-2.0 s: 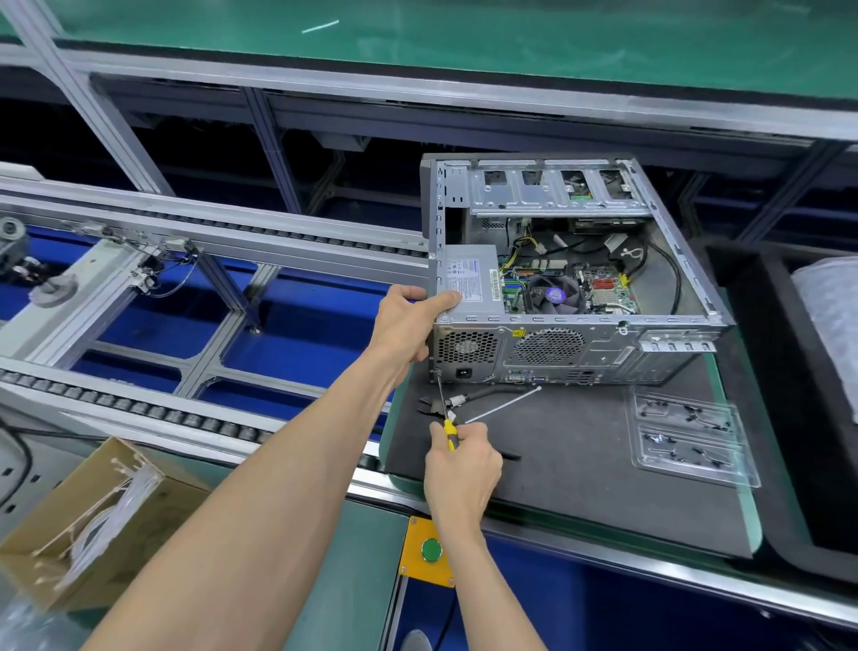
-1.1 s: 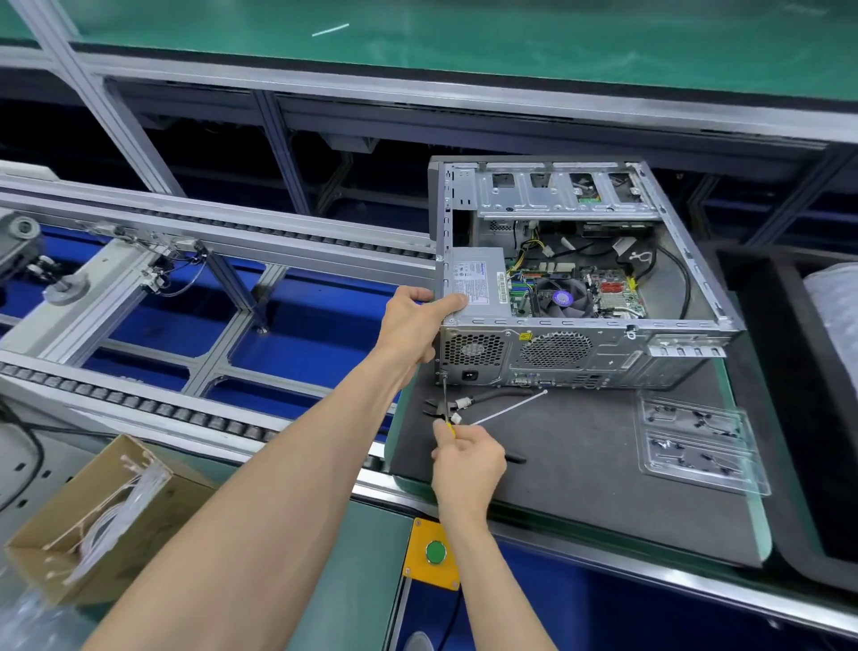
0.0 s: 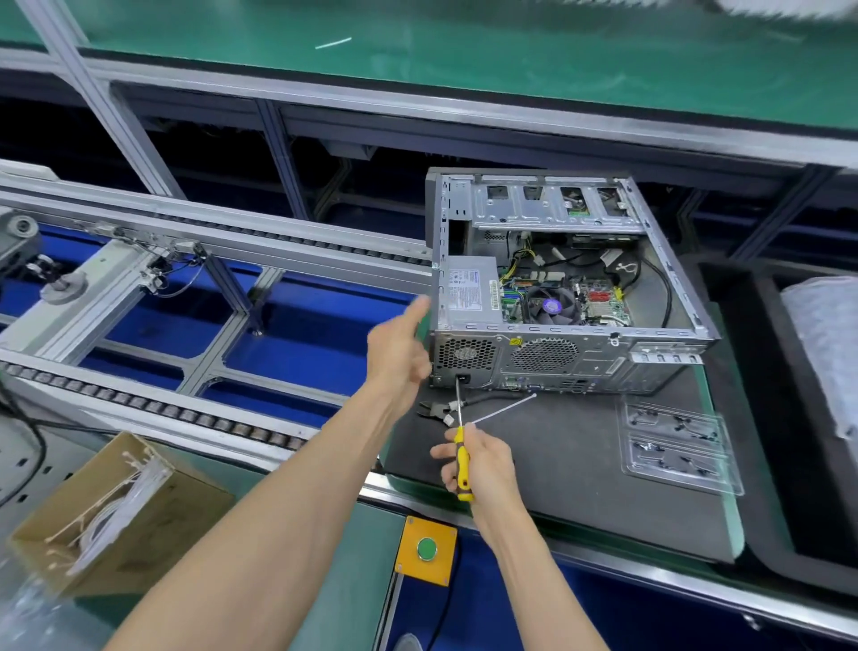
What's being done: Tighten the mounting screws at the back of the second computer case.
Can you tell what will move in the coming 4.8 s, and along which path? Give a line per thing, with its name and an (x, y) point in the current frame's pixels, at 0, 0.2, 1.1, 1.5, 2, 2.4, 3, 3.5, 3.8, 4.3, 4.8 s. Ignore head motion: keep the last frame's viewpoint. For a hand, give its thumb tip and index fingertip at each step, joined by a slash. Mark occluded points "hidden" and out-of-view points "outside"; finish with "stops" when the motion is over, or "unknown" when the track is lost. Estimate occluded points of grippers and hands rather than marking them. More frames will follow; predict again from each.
yellow-handled screwdriver: (461, 443) (496, 412) (492, 381) (491, 385) (461, 407) (465, 406) (460, 398) (454, 391) (454, 398) stops
small silver screw: hidden (416, 415) (442, 397) (454, 388) (431, 353) (435, 351) (455, 343) stops
left hand: (427, 302)/(416, 334) (407, 364)/(421, 378) (471, 401)/(478, 393) (444, 382)/(450, 379) (423, 353)/(441, 351) (429, 349)/(448, 351) (447, 352)/(465, 345) (449, 360)/(467, 359) (451, 362)/(462, 363) (457, 354)/(459, 352) (453, 364)/(472, 361)
right hand: (469, 427)/(445, 438) (471, 414)/(477, 423) (473, 387)/(469, 395) (464, 385)/(472, 411) (454, 411)/(446, 427) (456, 412)/(460, 435) (448, 396)/(442, 417) (457, 385)/(424, 427) (434, 389)/(448, 401) (471, 388)/(447, 409) (471, 391)/(440, 418)

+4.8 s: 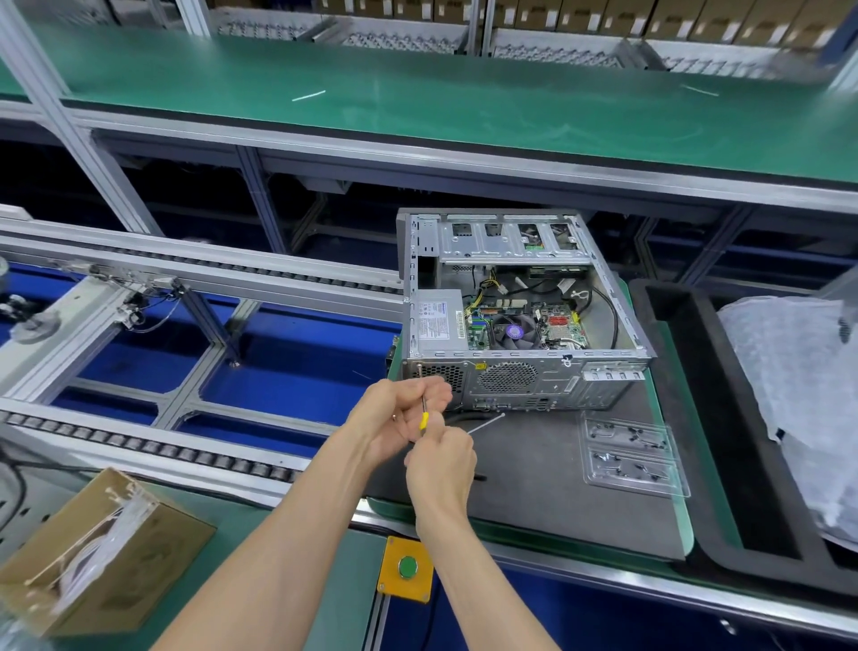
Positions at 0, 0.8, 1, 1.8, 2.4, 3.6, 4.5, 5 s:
yellow-handled screwdriver: (424, 420) (422, 420) (427, 420) (433, 419) (455, 419) (484, 457) stops
white cable tie: (481, 425) (481, 425) (481, 425) (481, 425) (481, 425) (481, 425) (481, 425) (448, 467)
small silver screw: hidden hidden hidden hidden (410, 435) (457, 416) (470, 415) (467, 419)
left hand: (425, 389)/(441, 385) (419, 397)/(434, 392) (430, 391)/(432, 393) (432, 385)/(432, 388) (389, 378)/(452, 393) (454, 420)/(459, 412) (447, 421)/(447, 411) (407, 445)/(434, 432)
right hand: (440, 412)/(414, 438) (436, 406)/(413, 432) (412, 406)/(431, 423) (422, 417)/(437, 427) (435, 428)/(443, 438) (490, 461)/(475, 468) (489, 464)/(480, 473) (487, 463)/(482, 467)

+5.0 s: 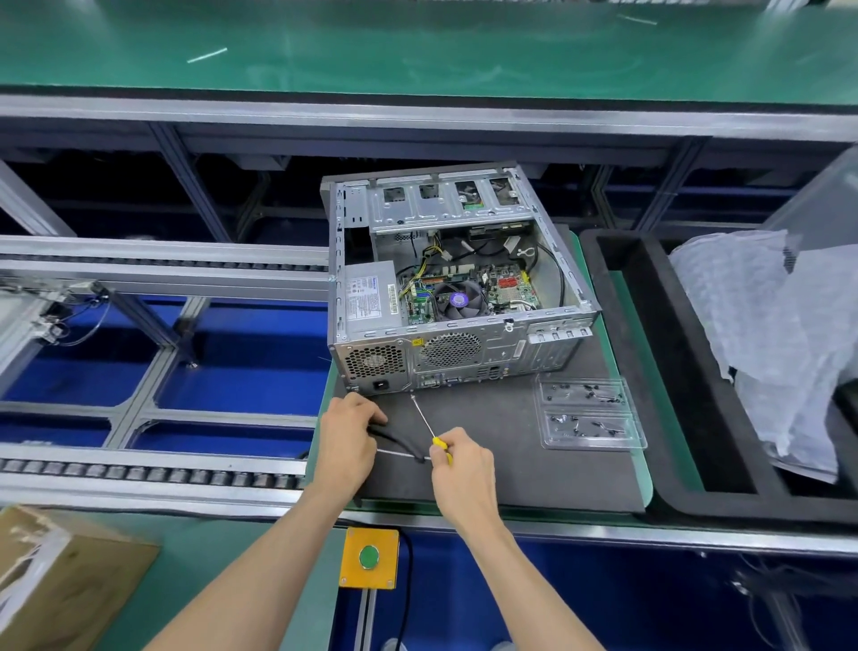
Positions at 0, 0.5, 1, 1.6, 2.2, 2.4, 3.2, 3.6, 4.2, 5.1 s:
yellow-handled screwdriver: (437, 440) (427, 434) (419, 424) (420, 431) (416, 432) (418, 435) (421, 432) (414, 425) stops
black-handled cutting pliers: (381, 434) (347, 428) stops
left hand: (353, 433)/(382, 415) (413, 403)/(412, 408) (427, 419)/(414, 424) (415, 413)/(422, 424) (417, 417)/(421, 426) (424, 417)/(409, 425) (424, 409)/(420, 424) stops
right hand: (437, 441)/(433, 445) (425, 433)/(425, 436) (429, 434)/(428, 432) (428, 433)/(428, 443) (425, 428)/(423, 442) (416, 444)/(431, 445) (419, 437)/(431, 443) (426, 419)/(422, 440) (427, 424)/(414, 442) (414, 427)/(420, 430)

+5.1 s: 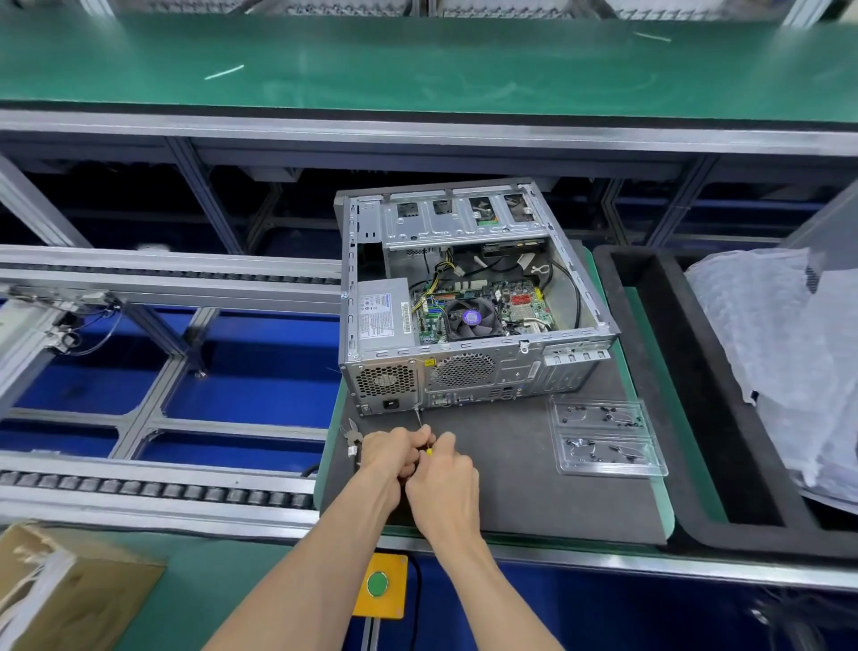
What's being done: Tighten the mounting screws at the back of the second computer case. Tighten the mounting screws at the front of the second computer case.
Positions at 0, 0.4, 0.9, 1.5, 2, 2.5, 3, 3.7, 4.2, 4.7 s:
yellow-handled screwdriver: (428, 448) (423, 447) (424, 446) (423, 447) (423, 452) (425, 451) (536, 442) (675, 457) (669, 451) (668, 452)
left hand: (430, 431)/(431, 441) (429, 429)/(432, 440) (431, 426)/(431, 439) (432, 427)/(431, 441) (424, 429)/(430, 438) (430, 422)/(432, 436) (528, 420)/(538, 430) (625, 444)/(621, 446) (622, 434)/(629, 436) (632, 441)/(632, 447)
right hand: (426, 450)/(432, 453) (427, 448)/(428, 458) (428, 445)/(424, 455) (428, 448)/(427, 458) (431, 445)/(421, 455) (432, 441)/(421, 454) (524, 442)/(516, 455) (657, 458)/(673, 446) (649, 448)/(656, 447) (649, 445)/(655, 447)

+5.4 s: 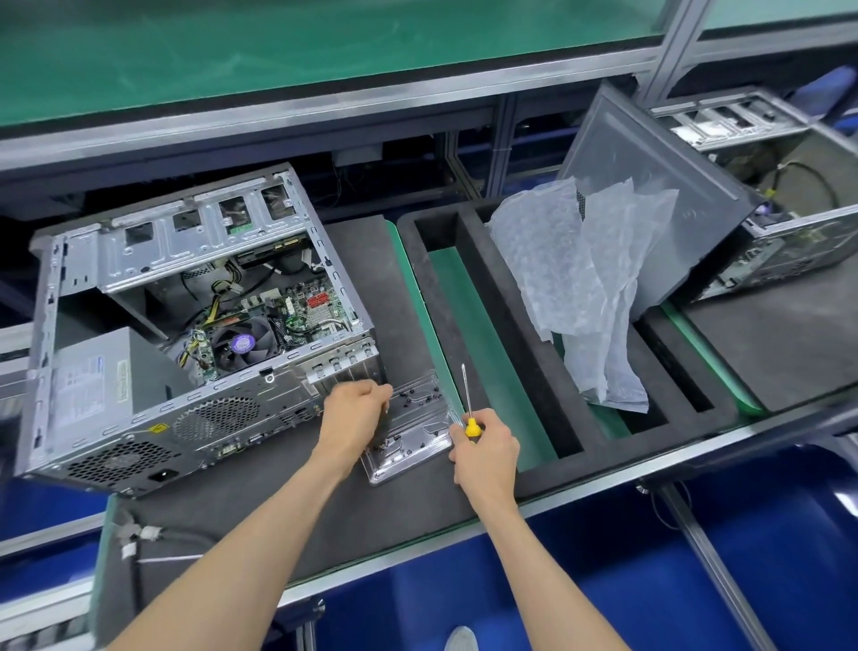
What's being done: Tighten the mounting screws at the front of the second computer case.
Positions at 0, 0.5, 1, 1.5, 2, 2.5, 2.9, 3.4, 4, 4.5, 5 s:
yellow-handled screwdriver: (472, 421) (466, 419) (458, 394) (465, 396) (458, 398) (455, 401) (452, 405) (449, 404) (441, 408) (366, 457) (334, 472)
left hand: (383, 391)/(377, 413) (347, 420)/(361, 416) (404, 435)/(405, 426) (385, 414)/(373, 419) (398, 440)/(410, 444) (398, 446)/(406, 452) (375, 437)/(394, 440) (392, 452)/(407, 445) (353, 429)/(344, 440) (304, 457)/(296, 458) (267, 482)/(274, 470)
right hand: (455, 421)/(458, 421) (453, 422)/(459, 419) (449, 398)/(450, 420) (456, 406)/(447, 414) (449, 404)/(443, 414) (443, 405)/(442, 418) (445, 411)/(444, 425) (442, 410)/(439, 425) (434, 414)/(431, 427) (357, 463)/(364, 482) (326, 482)/(330, 496)

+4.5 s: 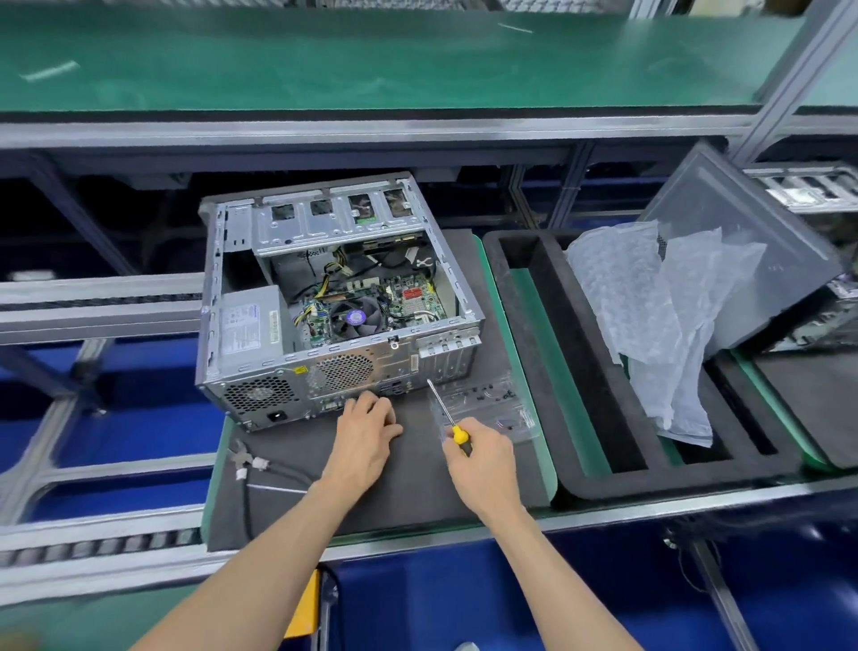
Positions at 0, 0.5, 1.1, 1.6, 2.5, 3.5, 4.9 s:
yellow-handled screwdriver: (457, 431) (433, 437) (477, 437) (430, 443) (428, 423) (427, 417) (396, 413)
small black screw: hidden hidden (370, 437) (397, 398) (402, 378) (395, 362) (369, 357)
left hand: (394, 424)/(387, 424) (366, 438)/(372, 429) (375, 438)/(366, 425) (378, 394)/(389, 389) (400, 361)/(404, 364) (383, 325)/(375, 328) (368, 369)/(366, 343)
right hand: (448, 435)/(455, 451) (425, 444)/(427, 457) (468, 445)/(465, 451) (424, 450)/(423, 455) (417, 424)/(419, 426) (418, 416)/(420, 423) (387, 416)/(393, 415)

